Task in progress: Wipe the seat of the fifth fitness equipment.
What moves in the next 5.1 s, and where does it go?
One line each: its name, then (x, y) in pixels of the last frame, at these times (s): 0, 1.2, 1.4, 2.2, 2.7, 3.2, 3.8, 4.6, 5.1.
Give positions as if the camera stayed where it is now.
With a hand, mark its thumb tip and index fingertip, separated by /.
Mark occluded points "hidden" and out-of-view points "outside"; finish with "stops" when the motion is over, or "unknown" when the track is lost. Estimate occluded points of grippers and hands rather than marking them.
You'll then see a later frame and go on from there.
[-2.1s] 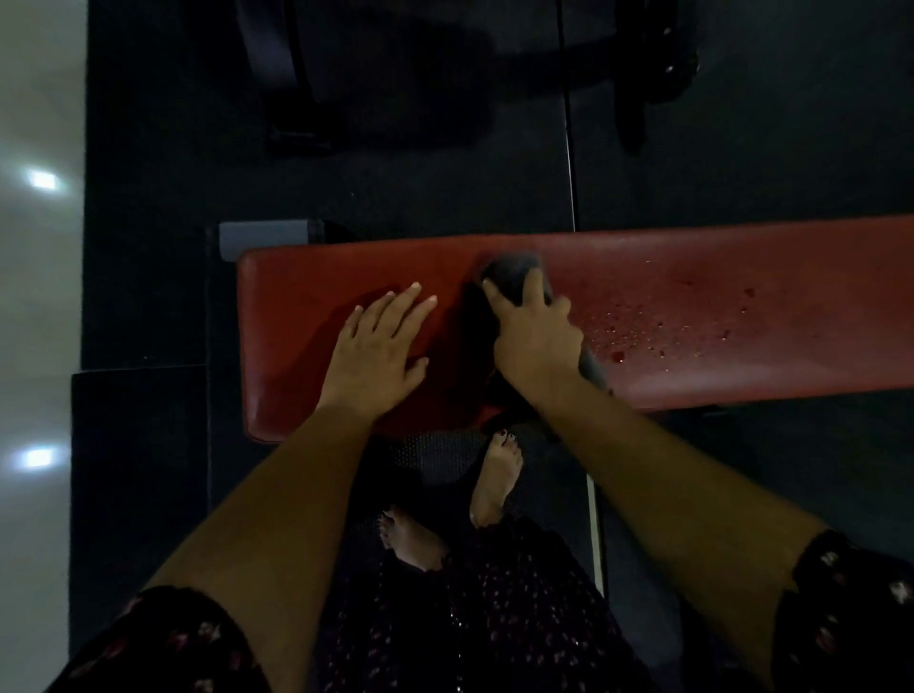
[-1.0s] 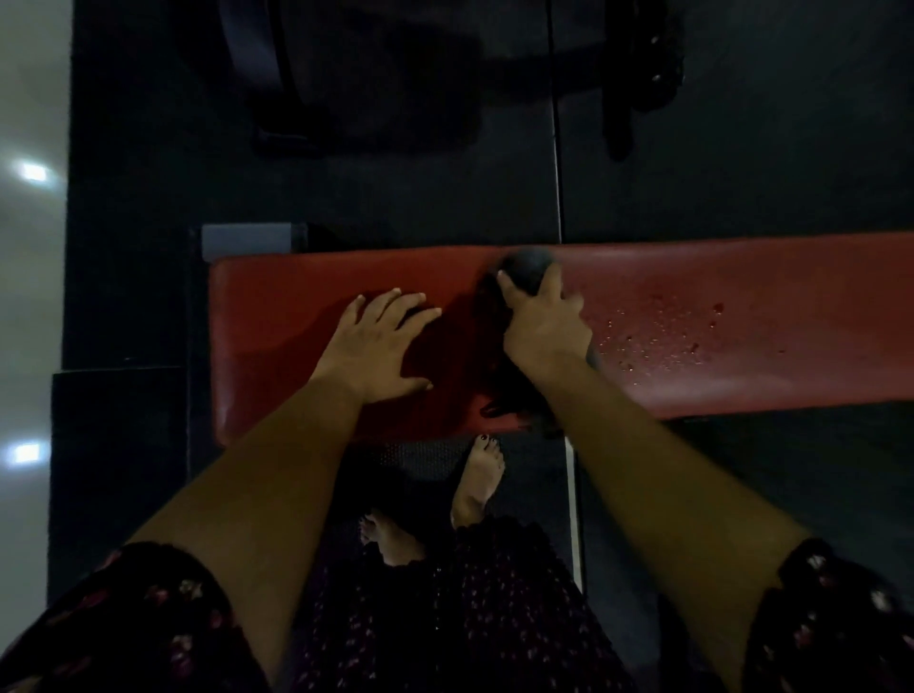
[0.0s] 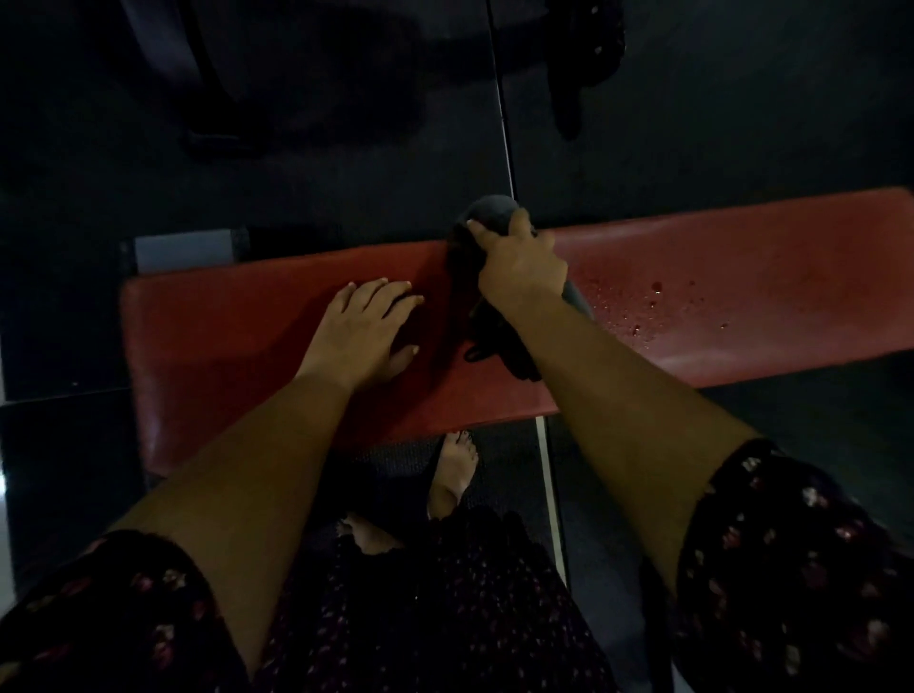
dark gray cleaning cloth: (517, 283) (563, 285) (570, 299) (621, 325) (630, 315) (670, 436) (663, 277) (729, 342) (743, 318)
left hand: (414, 342)/(414, 286) (466, 343)/(473, 282) (467, 343)/(472, 283) (517, 342)/(536, 257) (519, 326)/(531, 266) (539, 341)/(568, 301) (542, 344)/(565, 305) (615, 334)/(640, 276) (633, 320)/(645, 269)
right hand: (495, 270)/(474, 221) (538, 274)/(523, 232) (548, 291)/(542, 239) (593, 319)/(583, 272) (606, 319)/(599, 267) (647, 429)/(644, 380) (643, 260)/(636, 218) (697, 328)/(692, 282) (722, 319)/(713, 270)

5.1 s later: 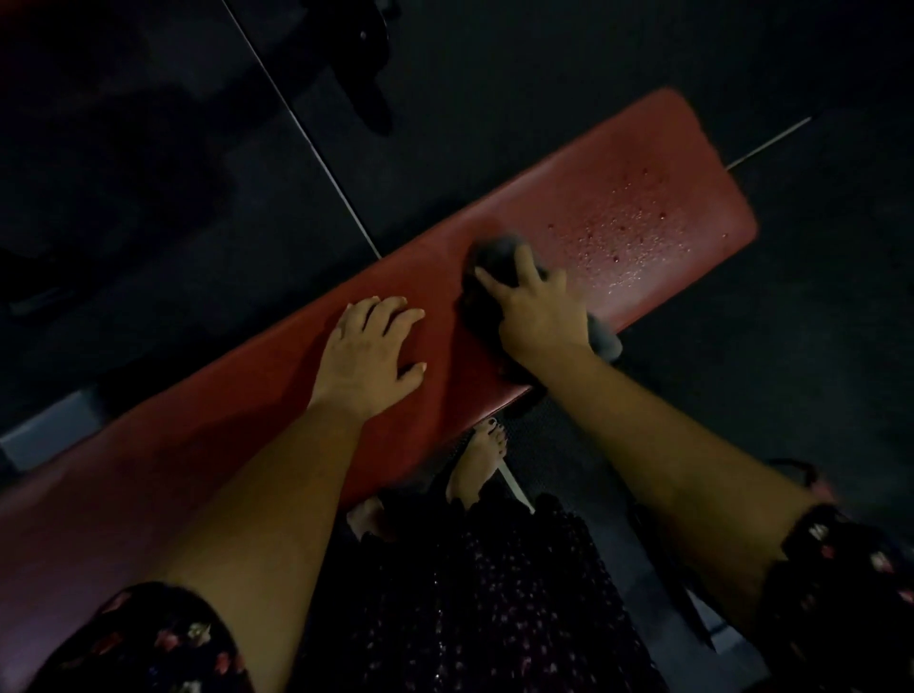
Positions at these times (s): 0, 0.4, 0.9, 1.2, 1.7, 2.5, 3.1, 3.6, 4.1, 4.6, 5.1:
dark gray cleaning cloth: (531, 312) (624, 389) (537, 216) (610, 314) (614, 269) (666, 339) (626, 200) (680, 286) (702, 262) (653, 152) (769, 307)
left hand: (425, 361)/(417, 303) (476, 330)/(469, 257) (473, 334)/(464, 264) (500, 314)/(497, 235) (517, 312)/(527, 226) (547, 306)/(577, 212) (548, 303)/(570, 224) (564, 269)/(591, 191) (578, 269)/(598, 205) (580, 263)/(591, 194) (632, 257)/(648, 157)
right hand: (512, 322)/(483, 275) (584, 402)/(565, 350) (502, 205)/(483, 180) (584, 326)/(560, 275) (582, 259)/(563, 222) (631, 353)/(623, 296) (582, 190)/(568, 154) (654, 297)/(652, 236) (660, 251)/(655, 207) (623, 136)/(612, 109) (729, 315)/(725, 257)

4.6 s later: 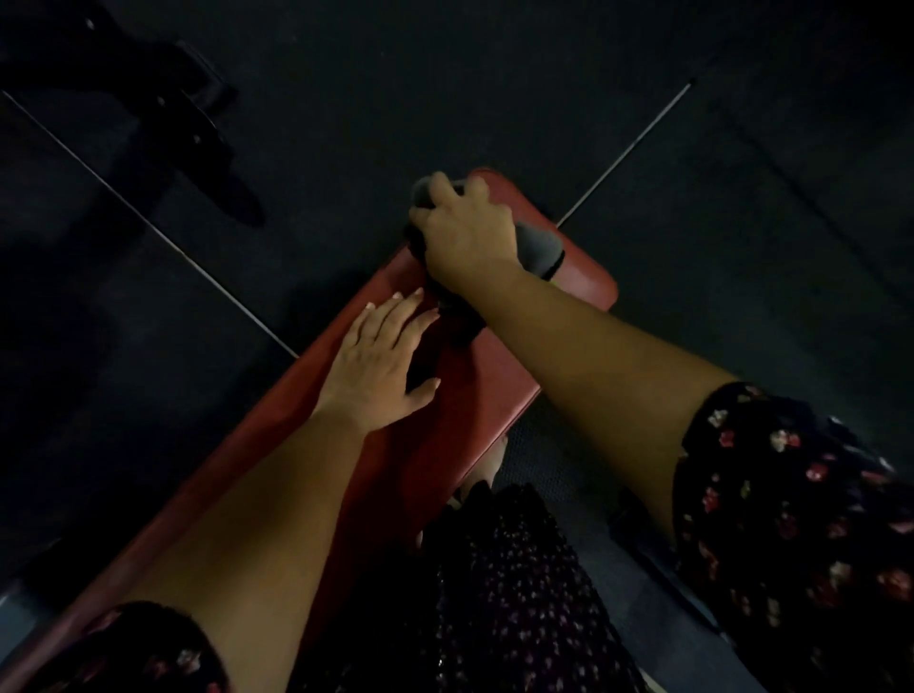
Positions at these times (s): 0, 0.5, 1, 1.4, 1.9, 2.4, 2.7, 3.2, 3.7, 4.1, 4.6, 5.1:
dark gray cleaning cloth: (478, 246) (641, 378) (527, 226) (509, 188) (596, 253) (592, 354) (528, 427) (482, 480) (413, 560) (371, 609) outside outside
left hand: (436, 380)/(428, 305) (489, 359)/(475, 254) (489, 359)/(471, 257) (490, 357)/(471, 262) (486, 356)/(475, 266) (444, 417)/(452, 364) (394, 471)/(405, 418) (376, 506)/(393, 458) (363, 529)/(376, 484) (291, 606)/(309, 557) outside/(185, 658) outside
right hand: (439, 242)/(424, 212) (606, 391)/(586, 332) (480, 225)/(459, 184) (482, 191)/(440, 182) (586, 246)/(557, 209) (596, 334)/(628, 295) (537, 410)/(571, 375) (479, 468)/(533, 418) (404, 562)/(458, 505) (361, 607)/(415, 553) outside/(307, 673) outside

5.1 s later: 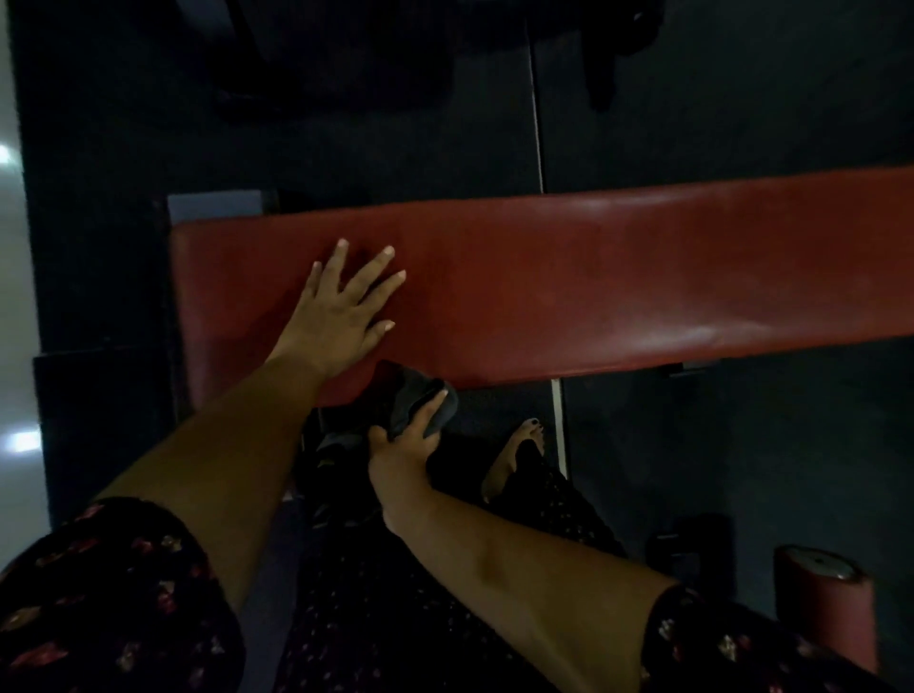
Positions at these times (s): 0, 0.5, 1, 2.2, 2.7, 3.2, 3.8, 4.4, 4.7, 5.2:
dark gray cleaning cloth: (386, 423) (256, 469) (332, 448) (140, 324) (237, 204) (362, 188) (436, 191) (502, 202) (543, 200) (654, 195)
left hand: (387, 324)/(394, 270) (256, 344)/(242, 300) (231, 368)/(192, 330) (312, 368)/(224, 407) (315, 321)/(191, 259) (308, 302)/(209, 248) (337, 247)/(300, 192) (384, 234)/(350, 191) (454, 233)/(434, 169) (526, 225)/(495, 175)
right hand: (369, 416)/(447, 377) (236, 467)/(294, 399) (314, 490)/(271, 455) (159, 370)/(141, 385) (237, 213)/(178, 206) (355, 197)/(311, 192) (400, 196)/(377, 182) (465, 190)/(446, 180) (512, 198)/(488, 176) (626, 193)/(597, 168)

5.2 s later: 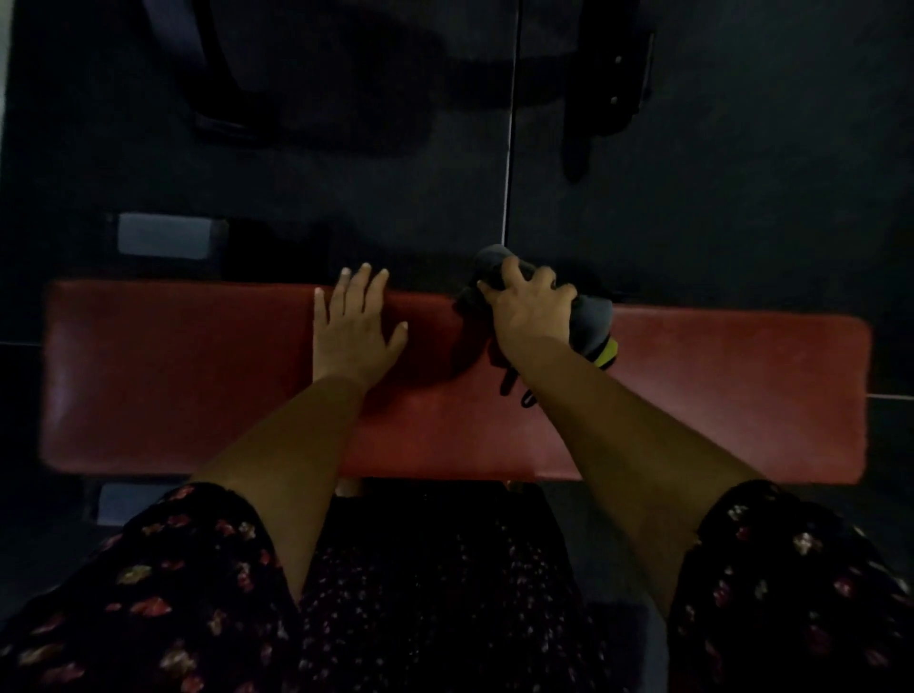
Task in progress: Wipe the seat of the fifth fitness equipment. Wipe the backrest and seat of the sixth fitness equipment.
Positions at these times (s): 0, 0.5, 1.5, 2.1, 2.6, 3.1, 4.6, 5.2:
dark gray cleaning cloth: (534, 312) (614, 321) (763, 334) (850, 351) (855, 354) (857, 415) outside outside
left hand: (402, 322)/(378, 269) (507, 329)/(495, 285) (658, 347)/(667, 279) (719, 395)/(763, 320) (720, 406)/(795, 328) (755, 417)/(803, 409) outside outside
right hand: (505, 306)/(485, 275) (588, 310)/(570, 282) (737, 333)/(726, 288) (825, 336)/(818, 296) (852, 344)/(854, 303) (867, 412)/(888, 377) outside outside

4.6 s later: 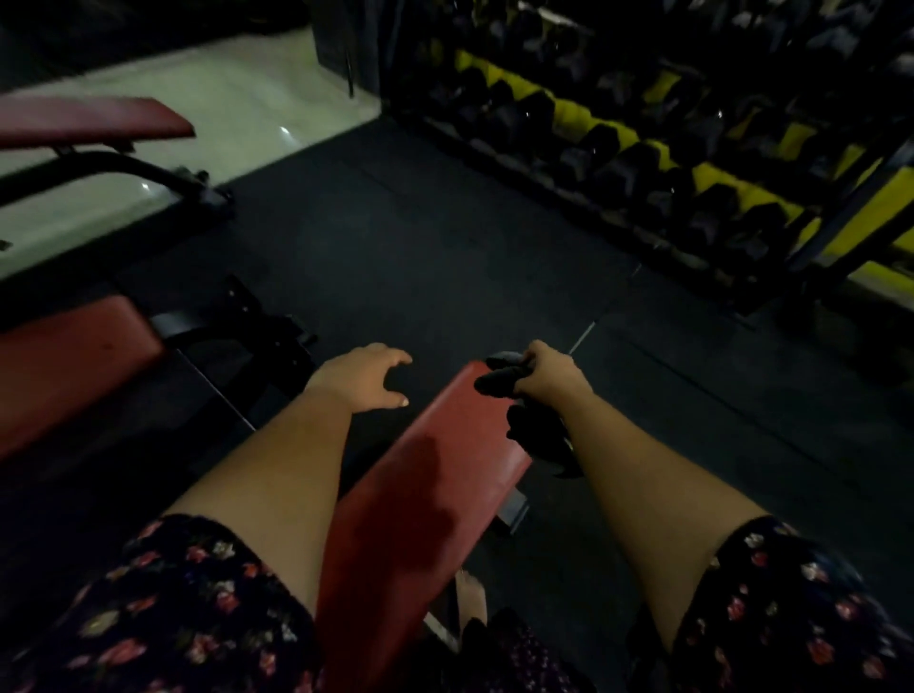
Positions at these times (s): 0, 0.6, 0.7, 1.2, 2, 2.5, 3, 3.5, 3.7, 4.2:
dark gray cleaning cloth: (534, 407) (555, 327) (573, 320) (754, 318) outside outside outside (892, 173) (842, 138) (733, 70)
left hand: (406, 402)/(409, 356) (401, 346)/(409, 292) (424, 335)/(434, 281) (596, 287)/(612, 237) outside outside (880, 223)/(884, 206) (797, 164)/(795, 152) (763, 131)/(759, 118) (682, 86)/(671, 75)
right hand: (518, 387)/(525, 367) (541, 300)/(527, 292) (564, 292)/(549, 282) (749, 285)/(733, 271) outside outside outside (892, 149)/(878, 152) (841, 113)/(827, 117) (727, 55)/(716, 58)

